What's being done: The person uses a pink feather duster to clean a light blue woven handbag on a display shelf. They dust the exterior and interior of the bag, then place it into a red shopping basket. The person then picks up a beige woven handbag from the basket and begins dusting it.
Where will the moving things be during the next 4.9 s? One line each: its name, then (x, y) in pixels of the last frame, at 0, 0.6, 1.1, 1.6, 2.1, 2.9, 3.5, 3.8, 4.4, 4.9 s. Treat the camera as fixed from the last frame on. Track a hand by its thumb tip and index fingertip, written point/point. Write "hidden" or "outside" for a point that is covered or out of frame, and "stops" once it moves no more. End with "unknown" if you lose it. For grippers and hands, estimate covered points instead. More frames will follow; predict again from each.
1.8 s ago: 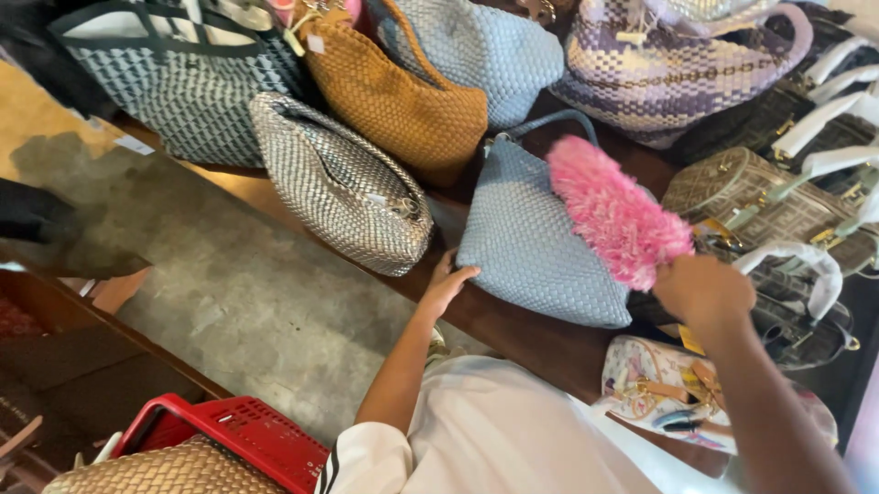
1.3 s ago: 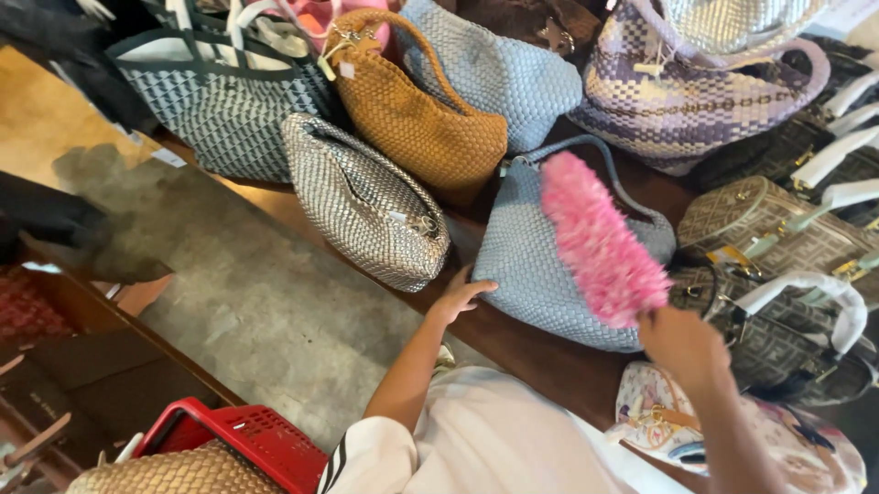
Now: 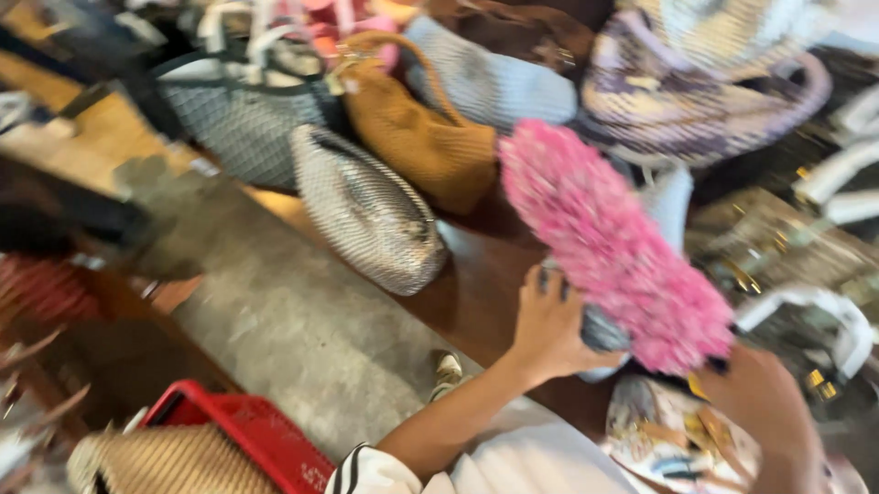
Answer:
pink feather duster: (618, 254) (672, 289) (702, 315) (695, 301) (702, 283) (637, 361) (641, 338) (708, 273) (721, 211) (664, 249)
light blue woven handbag: (646, 233) (628, 316) (614, 319) (625, 325) (647, 328) (702, 294) (694, 284) (639, 333) (617, 302) (560, 280)
left hand: (626, 353)/(589, 276) (603, 353)/(609, 331) (584, 362)/(599, 344) (601, 370)/(613, 354) (620, 371)/(636, 358) (595, 403)/(586, 352) (584, 370)/(574, 332) (566, 366)/(581, 322) (573, 358)/(587, 279) (543, 349)/(562, 300)
right hand: (698, 368)/(714, 372) (766, 405)/(776, 420) (721, 435)/(752, 469) (724, 428)/(741, 442) (745, 403)/(751, 423) (797, 471)/(785, 457) (774, 450)/(783, 449) (761, 402)/(762, 428) (702, 360)/(698, 348) (654, 368)/(659, 361)

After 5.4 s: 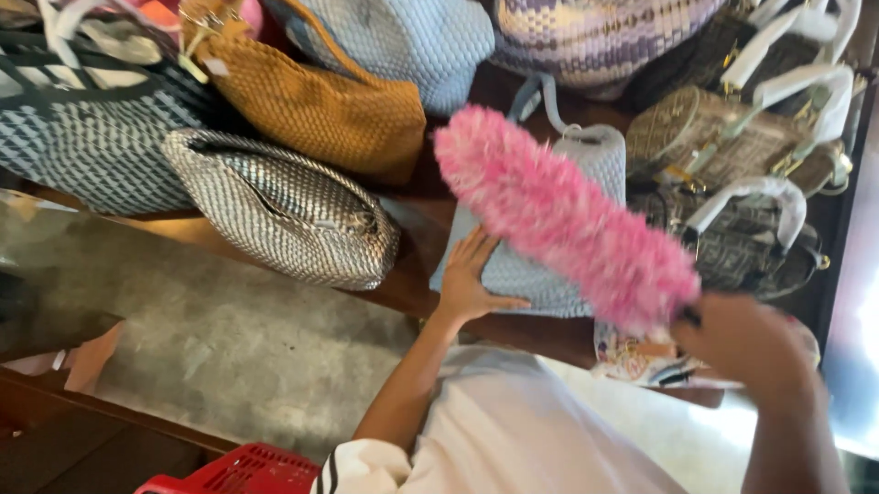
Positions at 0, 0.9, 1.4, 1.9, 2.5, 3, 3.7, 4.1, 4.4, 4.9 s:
pink feather duster: (577, 224) (563, 279) (565, 268) (576, 254) (548, 252) (515, 246) (622, 184) (525, 266) (599, 204) (540, 241)
light blue woven handbag: (543, 247) (543, 190) (535, 190) (537, 180) (534, 168) (528, 179) (581, 242) (588, 205) (556, 238) (500, 241)
left hand: (525, 307)/(499, 234) (515, 245)/(493, 198) (499, 243)/(483, 191) (492, 237)/(477, 192) (489, 233)/(474, 195) (478, 257)/(477, 235) (522, 292)/(475, 240) (512, 290)/(484, 256) (490, 280)/(491, 273) (437, 298)/(424, 266)
right hand: (679, 325)/(697, 357) (698, 307)/(700, 293) (683, 243)/(679, 237) (667, 239)/(685, 229) (642, 232)/(681, 254) (572, 213)/(580, 204) (758, 181)/(767, 175) (632, 288)/(638, 281) (715, 250)/(724, 247) (627, 322)/(638, 330)

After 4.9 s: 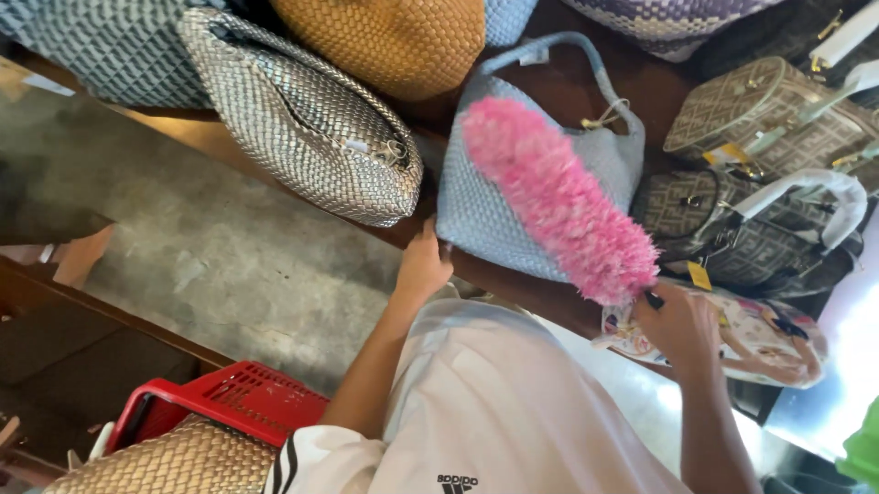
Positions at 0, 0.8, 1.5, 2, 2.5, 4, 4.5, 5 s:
pink feather duster: (563, 206) (623, 188) (557, 186) (602, 185) (589, 223) (619, 211) (636, 176) (638, 150)
light blue woven handbag: (522, 199) (519, 206) (500, 207) (502, 202) (483, 201) (554, 149) (543, 163) (552, 153)
left hand: (448, 249)/(439, 215) (457, 236)/(433, 231) (436, 252)/(421, 227) (427, 232)/(406, 212) (397, 222)/(383, 211) (565, 262)/(553, 183) (548, 272)/(565, 202) (527, 213)/(485, 124)
right hand: (639, 296)/(646, 307) (624, 269)/(609, 291) (555, 251)/(539, 265) (584, 258)/(569, 279) (597, 304)/(589, 322) (565, 345)/(549, 374) (608, 277)/(590, 281) (605, 256)/(590, 279)

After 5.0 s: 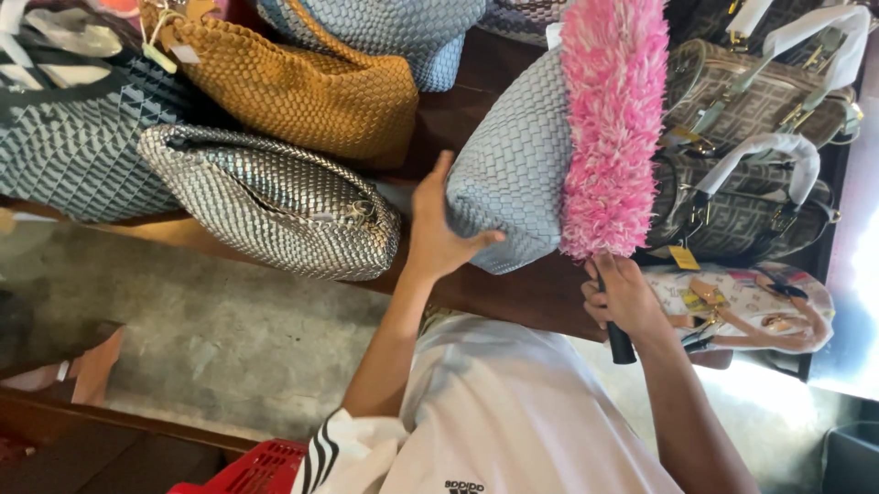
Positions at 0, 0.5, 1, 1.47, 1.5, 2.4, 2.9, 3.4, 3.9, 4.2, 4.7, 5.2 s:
pink feather duster: (611, 137) (671, 147) (577, 218) (572, 218) (566, 220) (566, 192) (537, 186) (477, 205) (544, 288) (589, 281) (567, 298) (565, 295)
light blue woven handbag: (519, 172) (560, 184) (515, 192) (521, 208) (519, 207) (511, 212) (508, 211) (559, 208) (544, 194) (541, 183) (540, 197) (534, 197)
left hand: (507, 237)/(447, 156) (542, 222)/(563, 195) (558, 286)/(554, 279) (505, 246)/(478, 206) (500, 247)/(474, 206) (488, 274)/(457, 215) (487, 272)/(455, 214) (474, 269)/(448, 215) (425, 246)/(434, 230) (446, 260)/(452, 239) (488, 269)/(460, 236) (478, 266)/(454, 236)
right hand: (601, 249)/(591, 275) (634, 279)/(616, 289) (593, 323)/(595, 331) (598, 321)/(592, 335) (604, 326)/(594, 332) (581, 239)/(571, 249) (546, 237)/(533, 247) (526, 282)/(519, 293) (649, 319)/(645, 306) (708, 291)/(700, 274) (647, 288)/(639, 276) (654, 297)/(647, 281)

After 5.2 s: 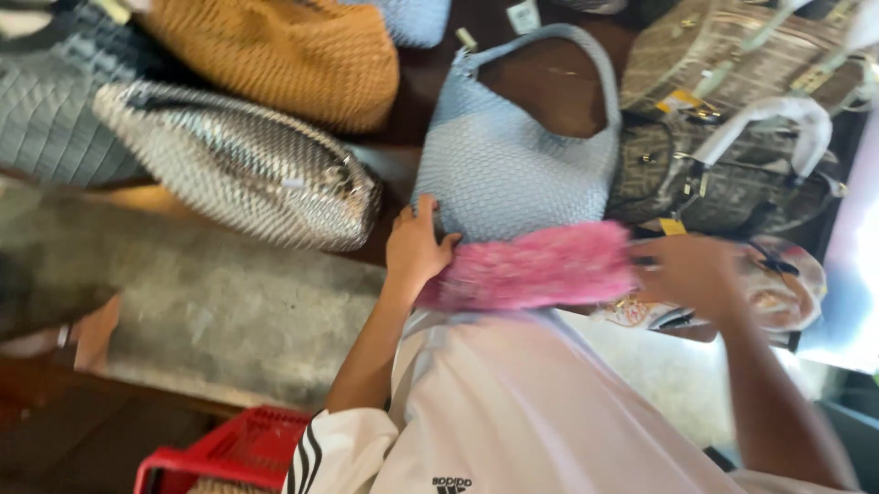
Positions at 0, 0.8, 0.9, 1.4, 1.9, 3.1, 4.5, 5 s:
pink feather duster: (538, 268) (611, 186) (587, 175) (606, 128) (628, 104) (568, 180) stops
light blue woven handbag: (515, 167) (507, 191) (508, 187) (512, 191) (506, 193) outside (566, 2) outside
left hand: (457, 238)/(434, 208) (462, 229)/(427, 187) (473, 206)/(432, 182) (472, 126)/(434, 129) (448, 185)/(433, 181) outside outside (565, 97)/(547, 75)
right hand: (635, 270)/(630, 254) (619, 288)/(619, 299) (594, 281)/(599, 285) (590, 235)/(585, 251) (595, 235)/(591, 256) (647, 64)/(738, 1) (600, 83)/(651, 64) (597, 98)/(610, 77)

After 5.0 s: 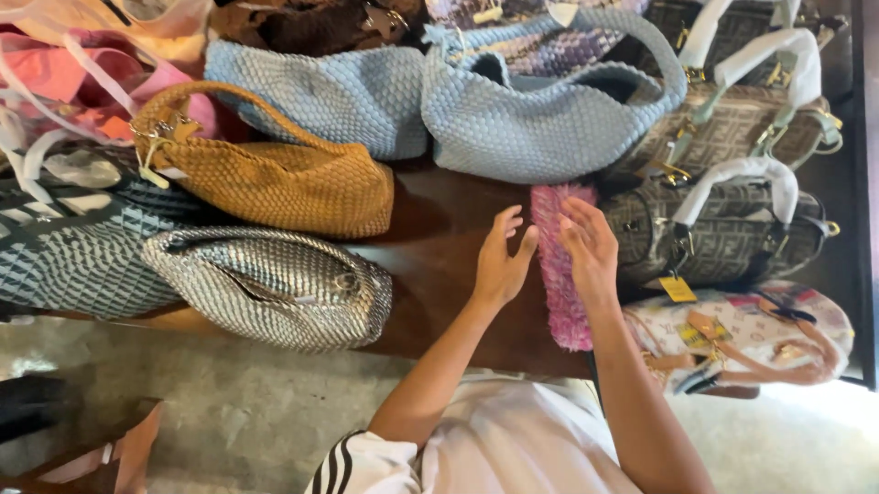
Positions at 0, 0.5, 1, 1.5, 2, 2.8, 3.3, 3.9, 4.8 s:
pink feather duster: (560, 274) (560, 274) (560, 274) (515, 287) (483, 357) outside outside outside outside
left hand: (534, 230)/(518, 208) (539, 339)/(519, 307) (517, 365)/(502, 352) (458, 442)/(450, 432) (525, 436)/(511, 436) outside outside outside outside
right hand: (564, 223)/(572, 202) (709, 394)/(641, 339) (548, 395)/(510, 374) (481, 354)/(489, 317) (478, 415)/(469, 387) outside outside outside outside

